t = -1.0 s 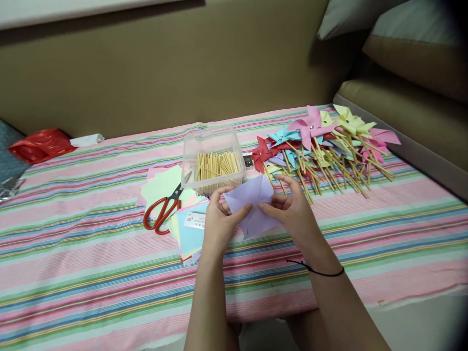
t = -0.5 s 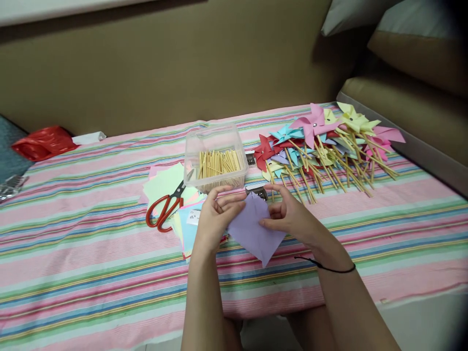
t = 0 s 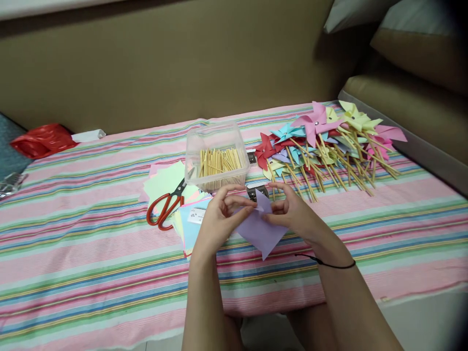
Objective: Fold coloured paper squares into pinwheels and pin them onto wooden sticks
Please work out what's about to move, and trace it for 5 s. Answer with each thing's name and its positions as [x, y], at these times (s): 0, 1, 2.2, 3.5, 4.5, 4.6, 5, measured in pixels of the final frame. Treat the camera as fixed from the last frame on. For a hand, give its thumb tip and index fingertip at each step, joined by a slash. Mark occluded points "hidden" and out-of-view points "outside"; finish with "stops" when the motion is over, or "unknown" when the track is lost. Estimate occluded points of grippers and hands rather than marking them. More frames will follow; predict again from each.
purple paper pinwheel: [260, 225] [263, 223] [263, 221] [263, 203] [258, 209] stops
left hand: [254, 206]/[245, 189] [264, 220]/[262, 210] [260, 203]/[254, 202] [258, 196]/[233, 180] [259, 200]/[234, 183] stops
right hand: [262, 216]/[266, 186] [264, 215]/[268, 185] [263, 211]/[269, 180] [268, 196]/[281, 176] [261, 202]/[273, 177] stops

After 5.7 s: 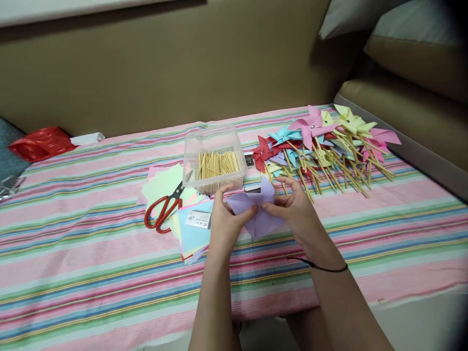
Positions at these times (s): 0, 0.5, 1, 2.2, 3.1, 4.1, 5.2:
purple paper pinwheel: [258, 209] [258, 208] [265, 200] [266, 198] [261, 202] [260, 205] [258, 208]
left hand: [258, 205]/[236, 186] [257, 204]/[233, 189] [241, 197]/[236, 184] [254, 200]/[245, 189] [241, 189]/[244, 196] [260, 201]/[241, 200] [260, 206]/[244, 202]
right hand: [260, 202]/[274, 180] [259, 204]/[272, 179] [270, 195]/[285, 178] [269, 193]/[285, 180] [263, 195]/[283, 179] [262, 199]/[278, 180] [261, 203]/[272, 179]

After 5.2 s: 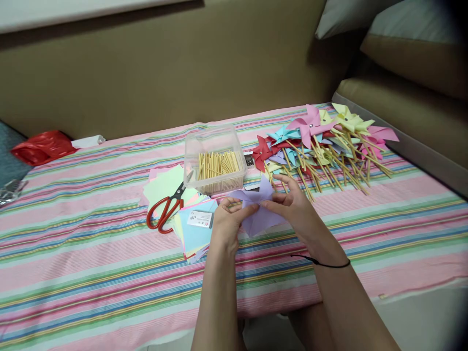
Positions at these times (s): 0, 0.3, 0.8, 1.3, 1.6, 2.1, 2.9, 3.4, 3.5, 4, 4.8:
purple paper pinwheel: [258, 207] [259, 208] [258, 208] [234, 194] [234, 194] [243, 191] [247, 188] [247, 190] [246, 192] [248, 190] [260, 204]
left hand: [261, 205]/[245, 201] [262, 206]/[247, 198] [259, 205]/[238, 195] [231, 192]/[218, 199] [231, 192]/[216, 198] [242, 193]/[221, 192] [250, 194]/[225, 193] [249, 193]/[225, 192] [246, 193]/[223, 191] [247, 193]/[223, 193] [259, 203]/[237, 191]
right hand: [261, 202]/[272, 178] [261, 203]/[273, 176] [261, 203]/[273, 180] [263, 201]/[256, 194] [252, 207]/[247, 206] [251, 201]/[252, 202] [253, 195]/[257, 198] [253, 194]/[261, 197] [258, 192]/[271, 191] [255, 193]/[274, 173] [259, 204]/[271, 179]

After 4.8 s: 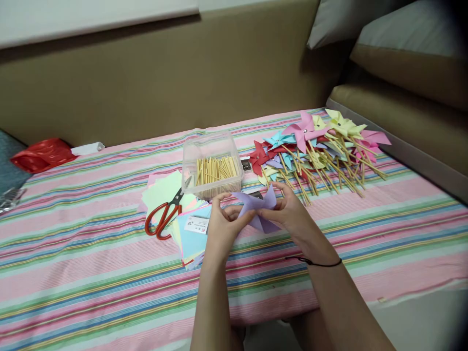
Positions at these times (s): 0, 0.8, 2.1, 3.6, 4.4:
purple paper pinwheel: [257, 209] [207, 202] [212, 204] [224, 202] [231, 201]
left hand: [256, 208]/[234, 196] [206, 201]/[181, 196] [208, 203]/[183, 201] [221, 201]/[196, 199] [228, 202]/[203, 198]
right hand: [256, 209]/[268, 184] [259, 196]/[256, 201] [254, 201]/[250, 206] [273, 220]/[265, 220] [263, 197]/[266, 195]

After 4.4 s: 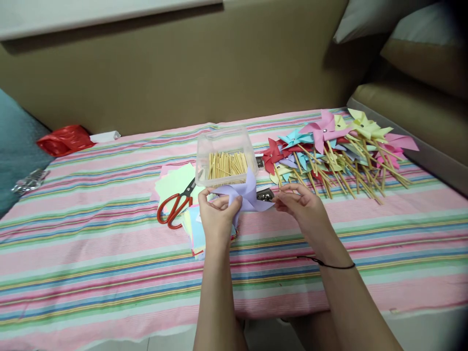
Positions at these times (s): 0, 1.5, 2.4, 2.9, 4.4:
purple paper pinwheel: [244, 195] [249, 196] [252, 194] [259, 196] [261, 200]
left hand: [241, 196]/[216, 190] [256, 199]/[226, 186] [257, 200]/[228, 186] [258, 201]/[230, 183] [259, 205]/[231, 186]
right hand: [278, 194]/[280, 192] [261, 202]/[261, 204] [261, 201]/[262, 202] [261, 203]/[282, 184] [261, 204]/[282, 178]

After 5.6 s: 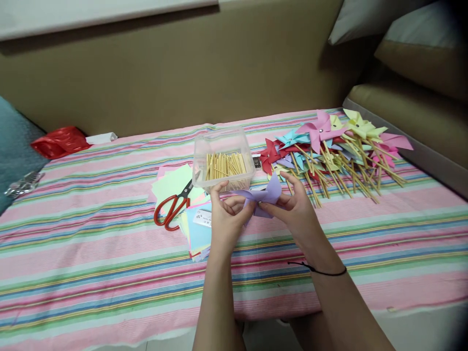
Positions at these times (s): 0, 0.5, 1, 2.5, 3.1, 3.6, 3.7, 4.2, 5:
purple paper pinwheel: [259, 199] [260, 199] [253, 199] [184, 211] [213, 207] [231, 211] [226, 214] [220, 216] [217, 222]
wooden stick: hidden hidden hidden [223, 148] [266, 200] [256, 201] [249, 200] [240, 209] [236, 216]
left hand: [256, 201]/[229, 184] [262, 203]/[234, 184] [251, 199]/[222, 187] [172, 208]/[156, 201] [205, 200]/[189, 189] [221, 205]/[206, 185] [220, 203]/[205, 186] [211, 203]/[198, 182] [205, 201]/[202, 193]
right hand: [261, 203]/[279, 173] [260, 204]/[276, 178] [268, 194]/[273, 179] [215, 161]/[218, 161] [259, 215]/[259, 181] [266, 209]/[262, 204] [265, 212]/[262, 208] [261, 218]/[258, 223] [258, 220]/[250, 219]

